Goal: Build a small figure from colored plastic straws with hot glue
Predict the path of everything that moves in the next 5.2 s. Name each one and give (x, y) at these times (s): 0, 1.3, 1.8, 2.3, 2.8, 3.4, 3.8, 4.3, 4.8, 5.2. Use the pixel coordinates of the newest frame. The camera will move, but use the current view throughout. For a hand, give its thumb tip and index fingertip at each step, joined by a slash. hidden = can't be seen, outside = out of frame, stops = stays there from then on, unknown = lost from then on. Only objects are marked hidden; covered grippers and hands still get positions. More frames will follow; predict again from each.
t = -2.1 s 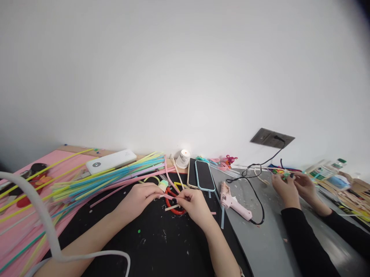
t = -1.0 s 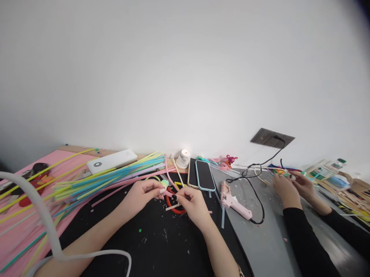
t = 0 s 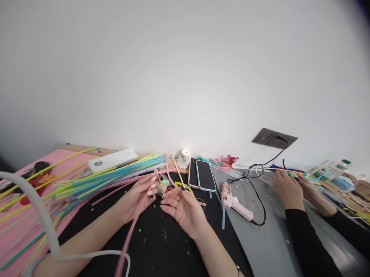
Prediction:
folded pink straw piece: (148, 192) (169, 204) (168, 205) (165, 198) (162, 188) (166, 194) (168, 193) (165, 198) stops
left hand: (160, 180)/(160, 181) (173, 202)/(166, 211) (172, 201)/(171, 201) (168, 189)/(162, 197) (158, 177)/(156, 182) (166, 185)/(162, 193) (168, 191)/(162, 199) (163, 186)/(160, 193) (163, 187)/(158, 195) (166, 192)/(164, 199)
right hand: (181, 189)/(171, 196) (176, 193)/(181, 195) (172, 197)/(175, 194) (171, 199)/(172, 200) (170, 196)/(172, 195) (170, 199)/(173, 202) (180, 190)/(183, 197) (170, 205)/(171, 206) (176, 206)/(178, 212) (180, 191)/(179, 192)

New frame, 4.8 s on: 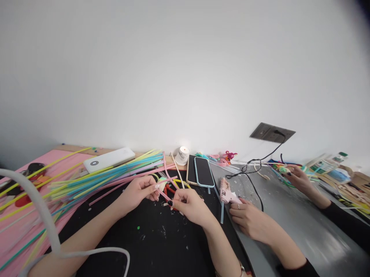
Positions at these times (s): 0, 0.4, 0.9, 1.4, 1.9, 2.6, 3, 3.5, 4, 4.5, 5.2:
left hand: (160, 185)/(156, 192) (164, 190)/(162, 196) (164, 192)/(162, 196) (164, 195)/(167, 194) (164, 193)/(165, 194) (165, 193)/(167, 189) (164, 196)/(170, 191) (164, 196)/(170, 193) (164, 195)/(168, 197) (164, 193)/(168, 194) (164, 189)/(166, 191)
right hand: (174, 203)/(176, 209) (178, 188)/(177, 189) (178, 188)/(179, 196) (176, 189)/(179, 197) (176, 189)/(178, 197) (177, 186)/(178, 197) (176, 186)/(177, 198) (176, 188)/(177, 199) (176, 189)/(177, 199) (176, 188)/(177, 198) (196, 172)/(204, 164)

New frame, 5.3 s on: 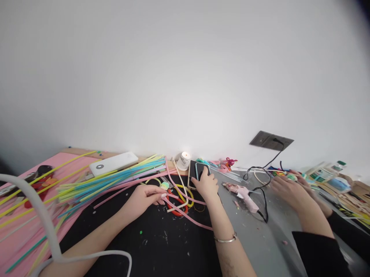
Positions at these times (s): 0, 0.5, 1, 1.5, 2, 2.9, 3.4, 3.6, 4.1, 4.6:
folded pink straw piece: (170, 199) (170, 199) (169, 199) (166, 199) (175, 198) (187, 206) (186, 205) (187, 206) hidden hidden
phone in blue case: (202, 171) (202, 169) (206, 171) (203, 177) (199, 188) (198, 173) (197, 169) (198, 169) (201, 174) (201, 174)
phone in cream case: (192, 175) (192, 175) (193, 169) (195, 176) (189, 187) (167, 196) (167, 195) (166, 195) (166, 189) (176, 190)
left hand: (166, 194)/(168, 196) (166, 194)/(168, 196) (166, 194)/(168, 197) (164, 189)/(165, 188) (168, 190)/(175, 189) (165, 184)/(169, 192) stops
right hand: (196, 177)/(204, 169) (197, 173)/(204, 167) (189, 175)/(201, 166) (194, 176)/(203, 170) (190, 188)/(193, 175) (193, 174)/(200, 167) (195, 176)/(201, 168) (195, 175)/(202, 168) (160, 203)/(176, 181) (170, 194)/(175, 185)

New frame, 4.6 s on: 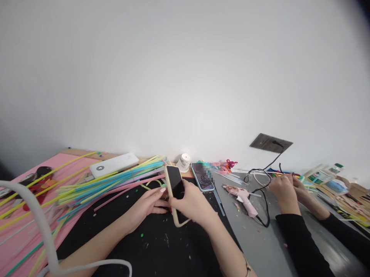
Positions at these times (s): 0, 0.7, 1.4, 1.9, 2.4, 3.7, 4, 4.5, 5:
folded pink straw piece: hidden (171, 199) (171, 200) (170, 198) (160, 202) (166, 198) (164, 199) (164, 200) (169, 200)
phone in cream case: (177, 192) (202, 176) (201, 174) (203, 176) stops
left hand: (167, 189)/(173, 190) (168, 194)/(169, 190) (169, 195)/(168, 195) (169, 195)/(169, 193) (164, 189)/(163, 197) (166, 187)/(166, 193) (167, 190)/(166, 199) (166, 191)/(166, 184) (164, 197)/(172, 196)
right hand: (172, 197)/(176, 187) (198, 180)/(204, 177) (197, 178)/(206, 172) (173, 197)/(169, 198) (162, 204)/(162, 210) (169, 209)/(168, 213) (219, 188)/(216, 186) (241, 197)/(248, 199) (239, 196)/(243, 201)

